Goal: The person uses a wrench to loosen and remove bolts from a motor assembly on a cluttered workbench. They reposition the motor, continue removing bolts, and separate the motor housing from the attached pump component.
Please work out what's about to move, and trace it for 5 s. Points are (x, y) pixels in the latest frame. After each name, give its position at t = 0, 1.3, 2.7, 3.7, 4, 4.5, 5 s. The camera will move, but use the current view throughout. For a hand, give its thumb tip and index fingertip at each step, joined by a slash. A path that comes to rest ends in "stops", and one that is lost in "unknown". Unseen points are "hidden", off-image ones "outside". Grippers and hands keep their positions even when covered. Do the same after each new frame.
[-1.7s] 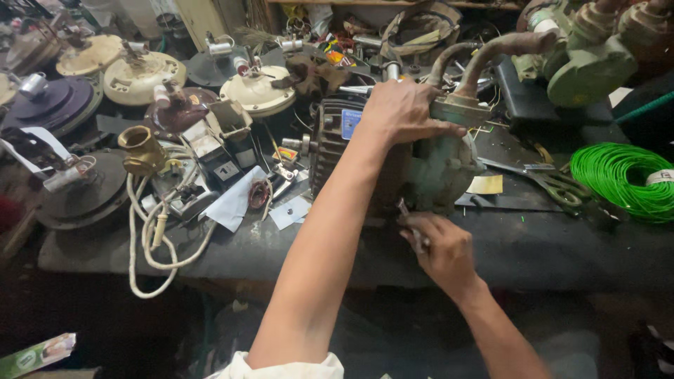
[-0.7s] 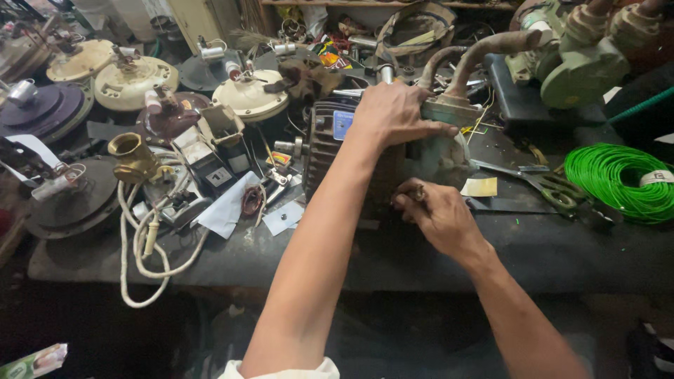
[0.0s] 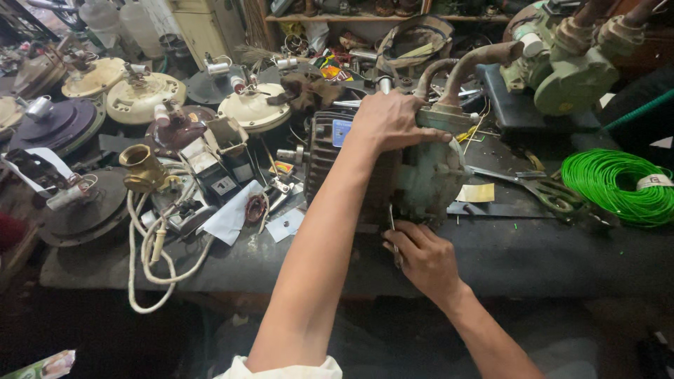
finned motor with pale green pump and curved pipes: (390, 166) (388, 172) (383, 193) (382, 188) (379, 186) (381, 190) (375, 193)
small silver wrench: (394, 234) (494, 239) (503, 214) (517, 209) stops
left hand: (449, 143)/(409, 115) (444, 161)/(428, 122) (398, 222)/(357, 160) (383, 198)/(352, 159) (381, 195)/(347, 156) stops
right hand: (387, 244)/(390, 233) (482, 241)/(489, 234) (497, 221)/(497, 208) (463, 118)/(430, 127) (431, 152)/(419, 155) (476, 122)/(436, 120) (442, 124)/(407, 134)

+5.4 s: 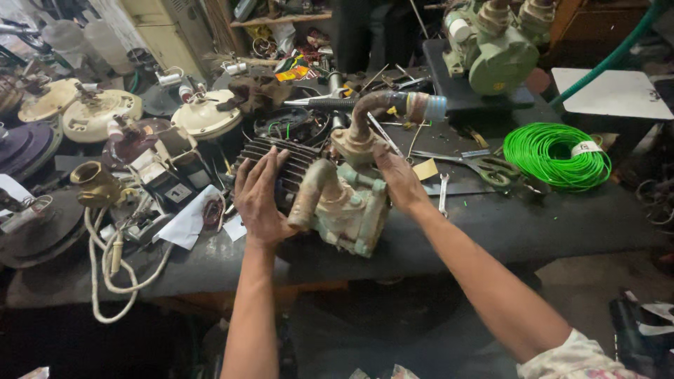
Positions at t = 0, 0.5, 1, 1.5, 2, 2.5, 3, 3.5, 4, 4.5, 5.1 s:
finned motor with pale green pump and curved pipes: (321, 189) (315, 189) (328, 202) (325, 197) (295, 191) (297, 187) (289, 194) (282, 196) (277, 195) (270, 195) (268, 202)
small silver wrench: (443, 194) (443, 194) (443, 194) (443, 194) (443, 194) (443, 194) (443, 194) (443, 194) (444, 211) (458, 197) (292, 195)
left hand: (315, 205)/(273, 148) (348, 181)/(296, 155) (327, 200)/(284, 156) (318, 195)/(290, 163) (257, 191)/(229, 163) (276, 201)/(228, 180) (252, 198)/(210, 167) (233, 180)/(217, 145) (226, 179)/(211, 146) (277, 252)/(196, 225) (287, 241)/(197, 227)
right hand: (380, 149)/(371, 154) (384, 181)/(366, 155) (386, 224)/(385, 190) (384, 229)/(370, 184) (345, 245)/(352, 193) (323, 118)/(310, 130) (350, 128)/(333, 135) (383, 164)/(363, 158) (466, 216)/(451, 197) (465, 209)/(459, 190) (307, 181)/(308, 175)

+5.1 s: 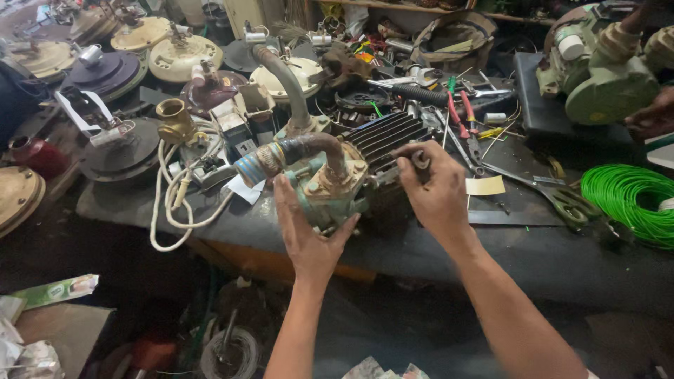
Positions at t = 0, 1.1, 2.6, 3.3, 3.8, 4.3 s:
small silver wrench: (405, 165) (376, 209) (369, 160) (393, 197) (371, 162) (398, 194)
left hand: (358, 214)/(285, 179) (358, 215)/(285, 175) (401, 253)/(398, 223) stops
right hand: (400, 159)/(400, 155) (377, 221)/(381, 217) (371, 141)/(372, 161) (407, 199)/(399, 192) (372, 144)/(373, 164) (404, 193)/(403, 188)

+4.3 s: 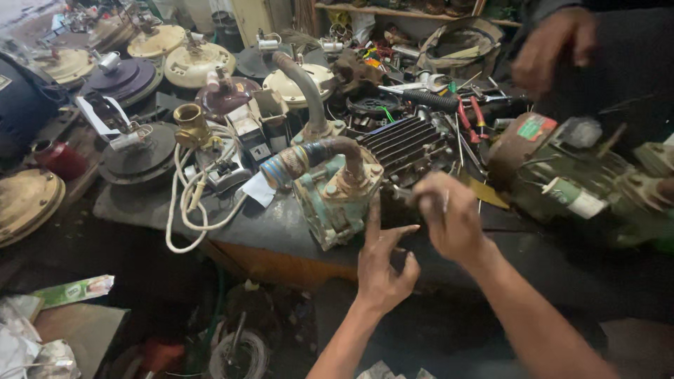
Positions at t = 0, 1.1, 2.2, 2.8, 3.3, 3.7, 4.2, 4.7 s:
small silver wrench: (416, 197) (402, 215) (415, 196) (393, 215) (411, 176) (390, 169) (416, 197) (386, 165)
left hand: (410, 255)/(411, 226) (407, 255)/(403, 232) (404, 261)/(409, 237) (407, 265)/(401, 243) (386, 270)/(392, 255) (405, 265)/(406, 239) (403, 275)/(405, 251) (408, 259)/(409, 233)
right hand: (418, 197)/(416, 193) (404, 219)/(404, 216) (419, 201)/(414, 199) (395, 231)/(392, 224) (421, 166)/(408, 177) (396, 159)/(392, 156) (427, 195)/(421, 192) (389, 147)/(386, 161)

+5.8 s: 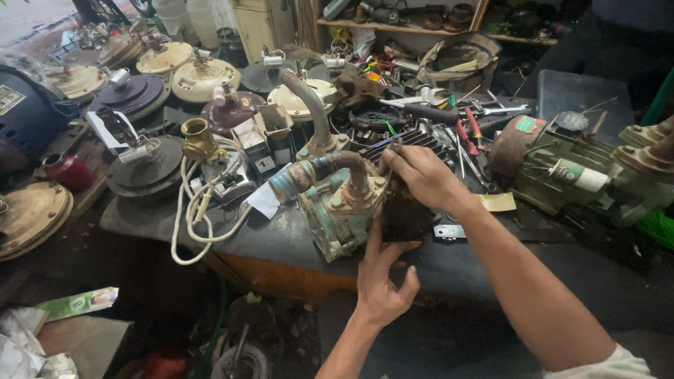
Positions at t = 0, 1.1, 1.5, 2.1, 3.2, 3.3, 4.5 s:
small silver wrench: (388, 172) (394, 178) (381, 163) (422, 204) (408, 225) (405, 223) (404, 193)
left hand: (413, 266)/(412, 244) (412, 264)/(412, 244) (411, 265)/(410, 244) (405, 281)/(408, 259) (339, 318)/(337, 300) (334, 304)/(329, 281) (370, 240)/(303, 199)
right hand: (388, 154)/(385, 167) (395, 172)/(390, 169) (382, 165)/(376, 152) (431, 201)/(422, 202) (405, 224)/(402, 221) (402, 243)/(403, 234) (397, 187)/(394, 188)

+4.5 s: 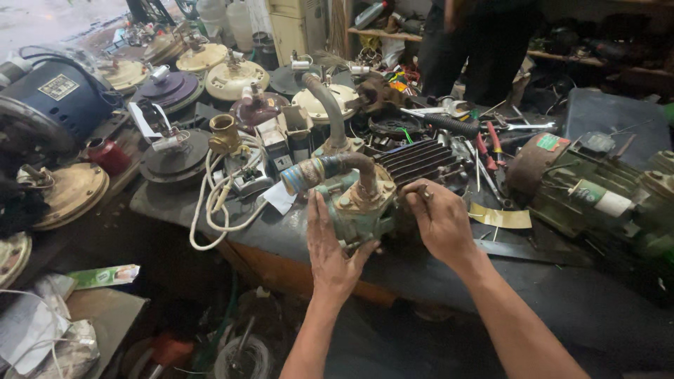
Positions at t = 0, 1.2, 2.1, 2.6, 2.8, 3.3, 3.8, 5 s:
small silver wrench: (414, 195) (410, 193) (438, 201) (410, 182) (408, 182) (427, 200) (403, 176) (403, 175)
left hand: (378, 239)/(317, 193) (379, 241)/(314, 194) (393, 273)/(387, 246) (427, 271)/(424, 246) (427, 274)/(421, 248) (417, 274)/(422, 246) (419, 272)/(422, 248) (419, 274)/(422, 252)
right hand: (407, 189)/(404, 190) (400, 190)/(399, 192) (459, 197)/(439, 202) (411, 169)/(406, 179) (413, 178)/(411, 174) (434, 199)/(427, 200) (403, 169)/(402, 162) (396, 165)/(409, 173)

